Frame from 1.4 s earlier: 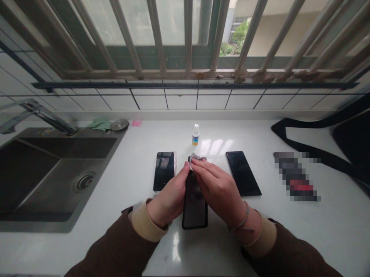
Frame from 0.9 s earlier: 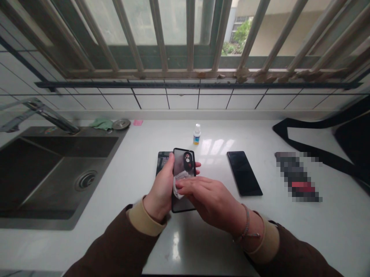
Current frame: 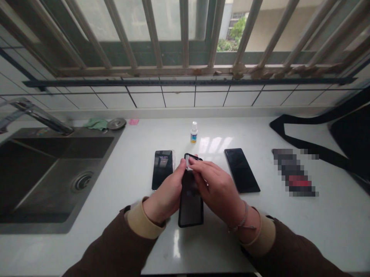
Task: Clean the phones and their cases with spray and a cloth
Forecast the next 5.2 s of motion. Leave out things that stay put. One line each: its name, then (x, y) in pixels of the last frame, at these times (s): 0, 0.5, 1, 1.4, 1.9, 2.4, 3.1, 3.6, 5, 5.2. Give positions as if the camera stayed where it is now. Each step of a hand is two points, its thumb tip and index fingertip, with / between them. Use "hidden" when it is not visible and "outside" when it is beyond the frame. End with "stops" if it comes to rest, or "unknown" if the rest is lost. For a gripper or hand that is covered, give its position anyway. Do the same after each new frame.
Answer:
translucent black phone case: (191, 192) (181, 177) (183, 183) (177, 176) (186, 191) (188, 193) (184, 197) (180, 196) hidden (180, 197)
small grey cleaning cloth: (190, 162) (176, 194) (211, 151) (175, 195) (183, 180) (188, 165) (213, 151) (176, 210) (170, 203) (176, 189)
left hand: (188, 159)/(205, 161) (170, 154)/(192, 159) (176, 153)/(198, 159) (165, 153)/(187, 158) (181, 158)/(198, 161) (184, 160)/(199, 161) (185, 161)/(206, 176) (191, 165)/(195, 177) unknown
right hand: (196, 173)/(186, 169) (183, 202)/(173, 203) (213, 161)/(206, 153) (186, 201)/(174, 207) (197, 178)/(185, 173) (192, 181)/(181, 174) (221, 159)/(215, 152) (185, 232)/(177, 234) (182, 217)/(169, 215) (185, 201)/(175, 197)

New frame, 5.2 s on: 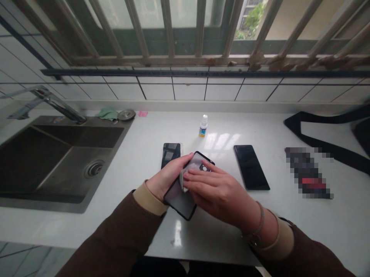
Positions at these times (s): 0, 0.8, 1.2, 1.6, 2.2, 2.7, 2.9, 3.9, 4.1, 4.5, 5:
translucent black phone case: (187, 188) (185, 176) (185, 176) (186, 176) (188, 181) (191, 186) (190, 176) (184, 178) (183, 182) (195, 203) (186, 173)
small grey cleaning cloth: (184, 179) (188, 177) (196, 168) (198, 166) (200, 161) (197, 159) (204, 160) (201, 168) (221, 148) (197, 163) (175, 193)
left hand: (197, 156)/(201, 163) (189, 151)/(204, 159) stops
right hand: (194, 191)/(184, 187) (195, 192)/(187, 191) (198, 184)/(193, 185) (200, 177)/(194, 176) (202, 171)/(195, 167) (205, 168)/(194, 163) (216, 157)/(209, 156) (208, 162)/(202, 161) (228, 149)/(220, 145) (203, 171)/(193, 166) (190, 209)/(176, 211)

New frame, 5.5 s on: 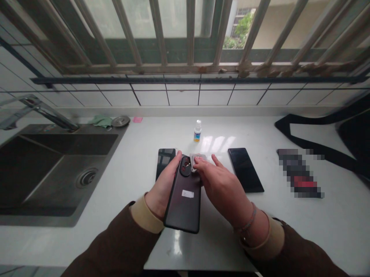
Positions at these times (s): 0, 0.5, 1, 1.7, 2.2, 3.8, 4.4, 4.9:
translucent black phone case: (185, 194) (184, 210) (183, 190) (178, 176) (166, 175) (189, 170) (203, 184) (201, 206)
small grey cleaning cloth: (197, 162) (197, 164) (192, 164) (181, 184) (182, 191) (201, 162) (211, 157) (197, 162)
left hand: (184, 153)/(204, 154) (195, 161)/(211, 176) (181, 152)/(196, 156) (167, 154)/(180, 154) (163, 150)/(178, 144) (183, 156)/(179, 145) (203, 166)/(200, 153) (207, 178)/(206, 181)
right hand: (203, 172)/(193, 169) (203, 167)/(196, 165) (202, 171)/(193, 166) (196, 193)/(184, 193) (199, 205)/(182, 206) (205, 168)/(199, 160) (217, 157)/(210, 152) (208, 167)/(198, 162)

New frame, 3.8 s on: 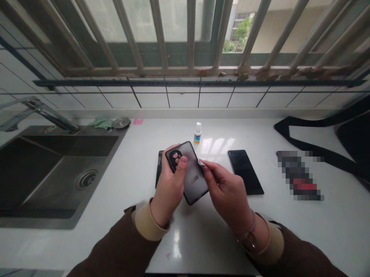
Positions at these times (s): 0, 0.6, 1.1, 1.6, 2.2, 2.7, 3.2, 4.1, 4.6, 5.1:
translucent black phone case: (188, 172) (203, 186) (200, 208) (181, 174) (182, 173) (201, 174) (199, 171) stops
small grey cleaning cloth: (201, 164) (211, 159) (197, 164) (182, 186) (191, 186) (205, 171) (204, 170) (229, 162) (225, 156) (202, 168)
large black smartphone: (246, 172) (246, 172) (246, 172) (246, 172) (246, 172) (246, 172) (246, 172) (243, 176) (233, 175) (208, 189)
left hand: (183, 158)/(179, 148) (202, 168)/(200, 155) (207, 181)/(206, 183) (176, 153)/(187, 158) (181, 154)/(183, 150) (205, 184)/(192, 151) (204, 196)/(202, 158) (200, 174)/(197, 164) (204, 173)/(202, 163) (194, 159)/(217, 158)
right hand: (205, 170)/(198, 162) (216, 160)/(210, 154) (208, 169)/(198, 164) (191, 196)/(179, 196) (199, 177)/(190, 175) (209, 162)/(204, 162) (210, 161)/(206, 163) (234, 155)/(231, 158) (228, 149)/(226, 150) (208, 159)/(205, 163)

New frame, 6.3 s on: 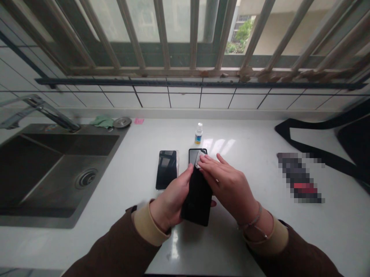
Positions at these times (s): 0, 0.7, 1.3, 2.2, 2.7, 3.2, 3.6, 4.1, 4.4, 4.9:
small grey cleaning cloth: (199, 160) (191, 172) (194, 167) (204, 160) (199, 159) (203, 156) (189, 169) (194, 185) (193, 192) (208, 157)
large black smartphone: (198, 194) (187, 174) (194, 191) (194, 197) (189, 176) (194, 179) (173, 163) (156, 166) (161, 172) (196, 192)
left hand: (196, 165)/(211, 166) (179, 157)/(200, 158) (187, 160)/(206, 166) (192, 164)/(213, 185) (181, 158)/(200, 160) (186, 159)/(201, 157) (159, 151)/(176, 146) (180, 166)/(164, 149) (186, 167)/(160, 150) (191, 161)/(217, 184)
right hand: (204, 171)/(194, 165) (195, 185)/(185, 184) (198, 181)/(189, 179) (209, 159)/(202, 161) (206, 167)/(199, 165) (209, 165)/(203, 159) (195, 177)/(189, 175) (195, 173)/(196, 182) (193, 178)/(195, 189) (215, 157)/(209, 162)

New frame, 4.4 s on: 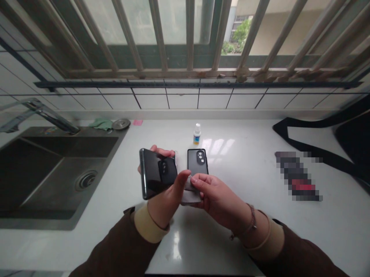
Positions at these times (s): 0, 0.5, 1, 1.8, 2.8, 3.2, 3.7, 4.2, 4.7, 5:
small grey cleaning cloth: (191, 192) (206, 157) (200, 160) (182, 199) (172, 197) (212, 156) (209, 158) (204, 164) (192, 185) (217, 152)
large black smartphone: (158, 172) (194, 192) (194, 198) (186, 173) (179, 171) (175, 169) (194, 187) (190, 176) (181, 177) (189, 184)
left hand: (184, 167)/(158, 151) (189, 162)/(215, 184) (192, 165)/(215, 191) (179, 161)/(200, 168) (167, 159)/(189, 157) (165, 153)/(184, 148) (187, 163)/(212, 179) (185, 159)/(189, 155) (176, 155)/(198, 166) (190, 160)/(207, 168)
right hand: (190, 178)/(193, 189) (212, 157)/(207, 163) (208, 168)/(199, 161) (190, 219)/(182, 221) (188, 212)/(180, 212) (222, 162)/(218, 157) (212, 156)/(207, 165) (210, 159)/(205, 163) (205, 178)/(197, 177) (224, 156)/(219, 154)

